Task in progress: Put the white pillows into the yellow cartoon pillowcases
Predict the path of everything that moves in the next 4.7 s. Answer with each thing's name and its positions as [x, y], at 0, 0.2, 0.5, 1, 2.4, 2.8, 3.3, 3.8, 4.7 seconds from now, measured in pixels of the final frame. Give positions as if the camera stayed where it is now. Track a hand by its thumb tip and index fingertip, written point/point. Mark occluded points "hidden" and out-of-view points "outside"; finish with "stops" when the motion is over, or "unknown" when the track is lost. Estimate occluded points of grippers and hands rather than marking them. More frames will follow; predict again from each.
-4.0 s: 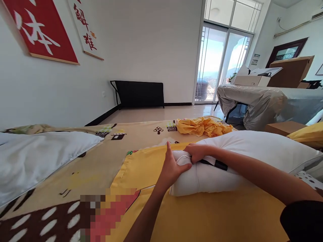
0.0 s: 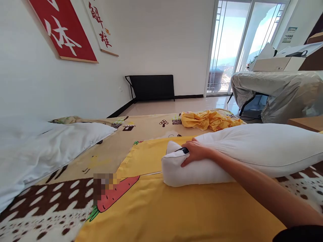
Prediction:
white pillow: [250, 149] [253, 158] [274, 165] [273, 164] [257, 156] [275, 160] [256, 156] [259, 162] [262, 160]
yellow pillowcase with carrot print: [189, 196] [189, 196] [189, 196] [189, 196] [185, 198] [191, 198] [185, 199] [184, 202] [181, 209]
right hand: [181, 166]/[185, 156] [197, 169]/[202, 163] [224, 150]/[228, 150] [207, 167]/[198, 159] [211, 163]/[211, 159] [228, 148]/[231, 147] [194, 169]/[193, 162] [196, 185]/[193, 180] [186, 168]/[182, 157]

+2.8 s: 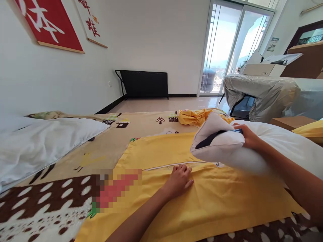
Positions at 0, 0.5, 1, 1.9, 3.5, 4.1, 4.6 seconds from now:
white pillow: [267, 149] [251, 148] [254, 152] [255, 152] [243, 156] [250, 158] [254, 159]
yellow pillowcase with carrot print: [194, 186] [190, 186] [189, 189] [188, 195] [196, 200] [190, 203] [186, 203]
left hand: [193, 182]/[193, 173] [180, 204]/[185, 200] unknown
right hand: [228, 141]/[230, 140] [195, 161]/[194, 155] [199, 175]/[195, 171] [187, 160]/[183, 151] [180, 156]/[175, 148] [179, 164]/[176, 153] [184, 158]/[177, 145]

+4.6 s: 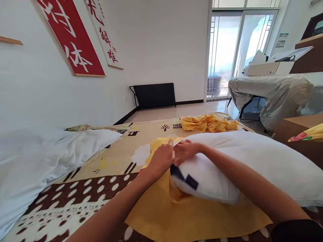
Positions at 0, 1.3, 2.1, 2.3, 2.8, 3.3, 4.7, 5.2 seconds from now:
white pillow: [247, 163] [241, 168] [253, 165] [255, 165] [243, 140] [232, 142] [221, 139] [222, 139]
yellow pillowcase with carrot print: [169, 198] [160, 159] [163, 158] [163, 159] [167, 131] [170, 138] [167, 140] [175, 140]
left hand: [171, 152]/[173, 150] [192, 145]/[195, 138] [224, 130]/[226, 126] [217, 126]/[217, 123] [199, 131]/[203, 127] [182, 147]/[184, 143] [177, 145]/[179, 149] [194, 146]/[194, 153]
right hand: [178, 162]/[174, 149] [193, 154]/[192, 151] unknown

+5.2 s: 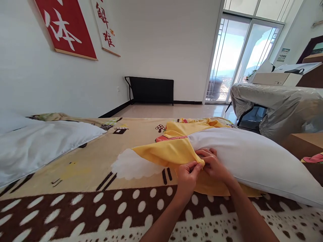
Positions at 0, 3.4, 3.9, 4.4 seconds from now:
white pillow: [240, 158] [236, 165] [235, 161] [233, 161]
yellow pillowcase with carrot print: [174, 151] [159, 182] [168, 176] [178, 160]
right hand: [203, 165]/[194, 166] [199, 176]/[206, 179] [210, 161]/[214, 166] [211, 153]/[211, 153]

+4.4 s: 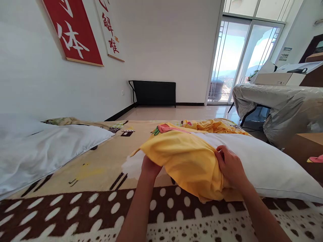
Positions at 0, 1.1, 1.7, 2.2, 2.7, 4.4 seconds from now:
white pillow: [240, 160] [247, 166] [252, 166] [247, 167] [245, 167] [258, 167]
yellow pillowcase with carrot print: [187, 160] [193, 159] [198, 157] [188, 163] [188, 166] [202, 169]
left hand: [154, 144]/[160, 141] [177, 157]/[179, 163] [182, 157]/[183, 165] [172, 154]/[168, 152] [172, 154]/[178, 151] [190, 163]/[182, 173]
right hand: [218, 153]/[217, 154] [203, 158]/[198, 145] [213, 148]/[207, 142] [196, 150]/[190, 146] [194, 151]/[190, 160] [204, 149]/[204, 144]

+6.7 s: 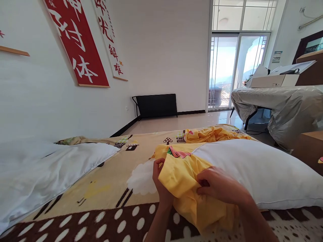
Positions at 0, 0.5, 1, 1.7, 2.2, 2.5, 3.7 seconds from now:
yellow pillowcase with carrot print: [191, 188] [192, 188] [190, 189] [191, 190] [187, 196] stops
left hand: [170, 164]/[166, 164] [173, 162]/[167, 165] [168, 163]/[166, 161] [169, 180]/[169, 183] [159, 194]/[160, 190] [147, 201]/[142, 197] [169, 192]/[163, 200]
right hand: [200, 190]/[208, 193] [190, 161]/[190, 168] [185, 163]/[185, 166] [184, 166]/[189, 172] [178, 173]/[185, 177] [177, 178]/[183, 180] [177, 179]/[184, 181]

